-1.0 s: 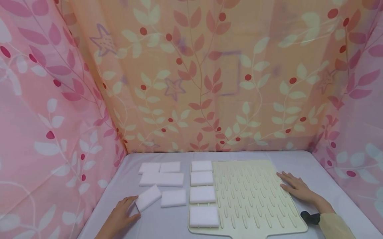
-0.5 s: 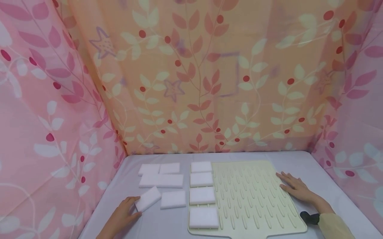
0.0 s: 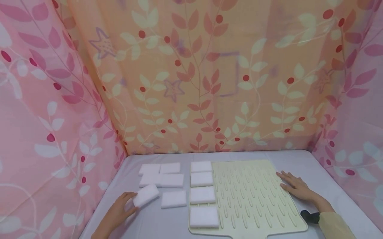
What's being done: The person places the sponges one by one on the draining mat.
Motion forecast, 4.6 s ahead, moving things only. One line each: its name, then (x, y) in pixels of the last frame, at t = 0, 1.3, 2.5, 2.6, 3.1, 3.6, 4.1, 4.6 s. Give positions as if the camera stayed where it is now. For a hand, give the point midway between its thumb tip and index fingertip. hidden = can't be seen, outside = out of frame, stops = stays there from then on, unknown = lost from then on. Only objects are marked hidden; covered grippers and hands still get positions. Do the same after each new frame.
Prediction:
white rectangular sponge: (146, 196) (170, 182) (200, 174) (202, 173) (213, 172) (221, 167) (226, 166) (225, 166)
left hand: (136, 203) (161, 188) (191, 177) (194, 177) (204, 175) (213, 169) (218, 168) (218, 168)

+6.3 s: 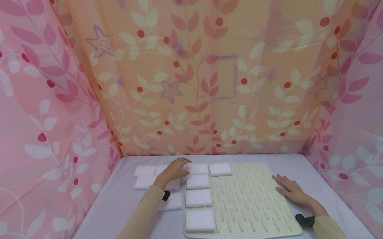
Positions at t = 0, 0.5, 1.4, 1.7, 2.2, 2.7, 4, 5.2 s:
white rectangular sponge: (145, 183) (145, 183) (145, 183) (151, 181) (152, 181) (152, 181) (150, 182) (158, 174)
left hand: (189, 169) (175, 172) (153, 180) (150, 184) (147, 184) (146, 185) (144, 187) (153, 179)

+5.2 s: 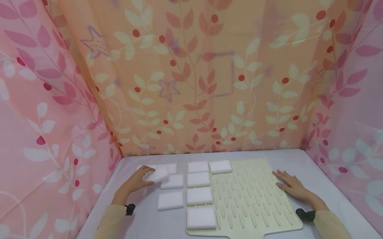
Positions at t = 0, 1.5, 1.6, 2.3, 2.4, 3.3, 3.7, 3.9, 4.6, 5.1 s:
white rectangular sponge: (157, 174) (197, 171) (200, 171) (217, 173) (219, 173) (226, 179) stops
left hand: (154, 178) (196, 173) (197, 174) (214, 177) (216, 177) (222, 182) (221, 182) (221, 182) (215, 178) (200, 173)

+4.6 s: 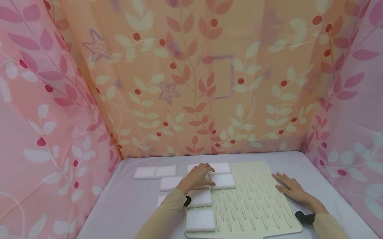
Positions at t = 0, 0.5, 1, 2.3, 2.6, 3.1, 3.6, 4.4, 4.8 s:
white rectangular sponge: (144, 173) (144, 173) (144, 173) (144, 173) (148, 172) (146, 172) (142, 170) (150, 170) (157, 172)
left hand: (214, 180) (200, 175) (182, 171) (150, 174) (148, 174) (145, 174) (141, 172) (149, 172) (156, 175)

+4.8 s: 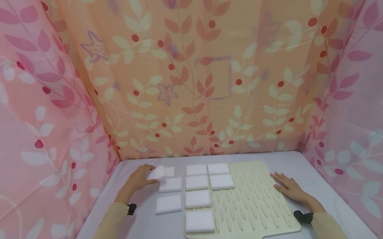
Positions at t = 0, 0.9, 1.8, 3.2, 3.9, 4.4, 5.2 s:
white rectangular sponge: (156, 173) (178, 177) (207, 188) (228, 197) (227, 197) stops
left hand: (155, 176) (178, 180) (208, 190) (229, 200) (228, 198) (228, 197) (209, 190)

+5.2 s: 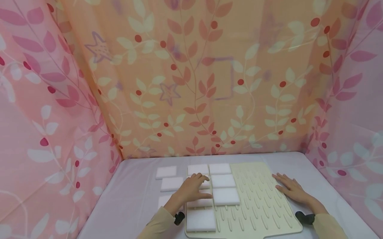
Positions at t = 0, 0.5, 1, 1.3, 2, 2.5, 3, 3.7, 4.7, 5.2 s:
white rectangular sponge: (166, 172) (166, 172) (166, 172) (166, 172) (166, 171) (166, 171) (165, 169) (166, 167) (195, 177) (212, 189)
left hand: (210, 190) (188, 186) (167, 178) (161, 176) (158, 174) (158, 174) (156, 171) (157, 170) (187, 181) (203, 192)

